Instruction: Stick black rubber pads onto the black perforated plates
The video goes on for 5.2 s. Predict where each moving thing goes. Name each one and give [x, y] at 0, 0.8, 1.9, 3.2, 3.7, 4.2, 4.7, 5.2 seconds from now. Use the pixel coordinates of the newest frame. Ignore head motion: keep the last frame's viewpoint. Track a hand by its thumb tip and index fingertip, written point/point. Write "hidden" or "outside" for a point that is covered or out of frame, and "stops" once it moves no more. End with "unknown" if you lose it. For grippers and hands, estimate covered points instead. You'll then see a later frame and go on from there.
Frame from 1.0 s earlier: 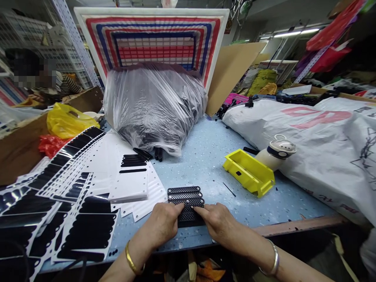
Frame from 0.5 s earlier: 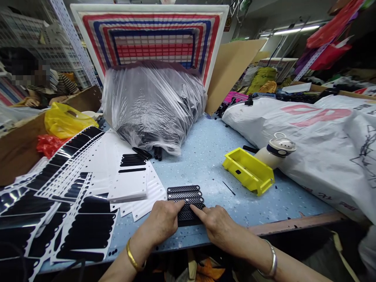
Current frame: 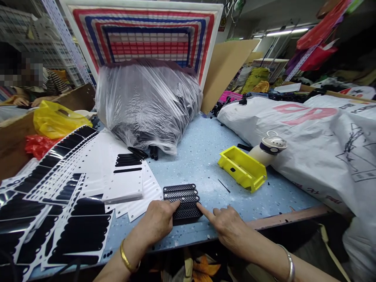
left hand: [167, 211]/[180, 202] [170, 207]/[179, 201] [154, 228]/[175, 209] [157, 225]/[168, 211] [164, 219]/[162, 216] [164, 218]/[164, 219] stops
right hand: [222, 226]/[197, 205] [218, 225]/[196, 205] [219, 226]/[197, 205] [186, 199]/[185, 204] [204, 210]/[199, 212] [204, 214]/[197, 216] [204, 210]/[201, 216] [200, 211]/[199, 218]

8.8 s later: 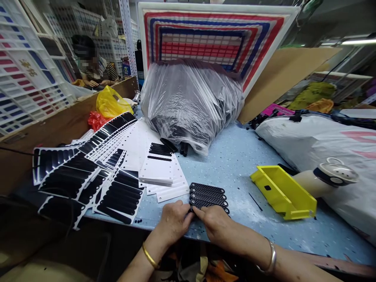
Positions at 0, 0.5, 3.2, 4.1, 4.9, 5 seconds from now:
black rubber pad: [160, 154] [160, 154] [160, 154] [209, 186] [201, 218] [199, 220]
white backing sheet with black pads: [157, 162] [157, 162] [156, 224] [162, 195] [155, 181] [155, 181]
left hand: [189, 213]/[188, 215] [188, 212]/[188, 216] [144, 205]/[144, 209] [145, 175]/[150, 173] [196, 213]/[188, 222] [196, 213]/[188, 222]
right hand: [208, 224]/[191, 215] [204, 230]/[191, 219] [166, 227]/[160, 219] [219, 179]/[214, 180] [235, 226]/[221, 218] [237, 226]/[230, 217]

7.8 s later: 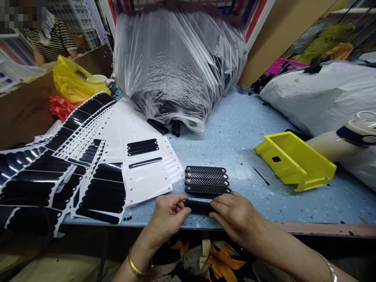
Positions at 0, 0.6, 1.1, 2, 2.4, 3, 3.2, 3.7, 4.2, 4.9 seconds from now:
black perforated plate: [201, 210] [200, 210] [201, 210] [202, 211] [203, 211] [205, 211] [207, 212] [208, 213] [207, 212] [217, 216]
black rubber pad: [201, 206] [200, 206] [201, 207] [202, 207] [202, 207] [204, 208] [207, 208] [208, 209] [207, 209] [216, 212]
left hand: [187, 208]/[192, 200] [188, 201]/[191, 202] [190, 200]/[190, 203] [192, 201]/[190, 205] [192, 201]/[190, 204] [192, 202]/[190, 204] [192, 202]/[189, 204] [193, 202]/[189, 204] [193, 202]/[190, 203] [205, 215]/[207, 210]
right hand: [213, 209]/[210, 214] [212, 210]/[212, 217] [213, 210]/[209, 212] [213, 212]/[206, 207] [216, 211]/[206, 207] [221, 207]/[207, 204] [247, 203]/[233, 197] [237, 219]/[232, 206] [234, 215]/[228, 212] [244, 213]/[244, 210]

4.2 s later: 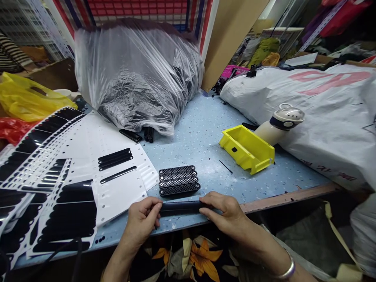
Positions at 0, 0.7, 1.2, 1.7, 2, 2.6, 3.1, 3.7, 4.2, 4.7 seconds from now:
thin metal pick: [226, 166] [226, 166] [226, 166] [226, 166] [225, 165] [220, 195] [208, 209] [203, 211] hidden hidden
left hand: [164, 204]/[164, 206] [172, 214]/[173, 207] [165, 210]/[167, 209] [167, 210]/[166, 201] [194, 215]/[198, 207] [191, 216]/[198, 212] [195, 215]/[197, 214] [195, 215]/[197, 214] [192, 214]/[194, 222] [196, 215]/[194, 221]
right hand: [202, 206]/[197, 205] [209, 202]/[211, 199] [192, 199]/[202, 208] [222, 179]/[219, 184] [226, 166]/[228, 170] [227, 195]/[218, 192] [222, 212]/[210, 217] [212, 211]/[210, 226] [201, 224]/[202, 232] [212, 212]/[208, 222]

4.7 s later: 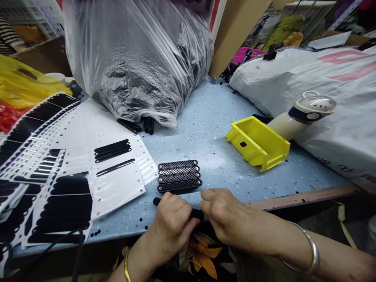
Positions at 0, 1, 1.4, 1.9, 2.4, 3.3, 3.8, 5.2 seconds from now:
thin metal pick: hidden [200, 208] [199, 209] [198, 209] [196, 209] [207, 202] [209, 215] hidden
left hand: [196, 215]/[194, 220] [196, 216]/[193, 218] [196, 217]/[193, 218] [191, 212]/[186, 224] [195, 218]/[191, 218] [198, 219]/[187, 218] [193, 216]/[190, 220] [191, 215]/[190, 221]
right hand: [214, 212]/[210, 223] [204, 211]/[205, 215] [207, 208]/[209, 222] [202, 225]/[199, 229] [204, 209]/[205, 211] [207, 199]/[205, 207] [217, 213]/[214, 226] [215, 211]/[214, 230]

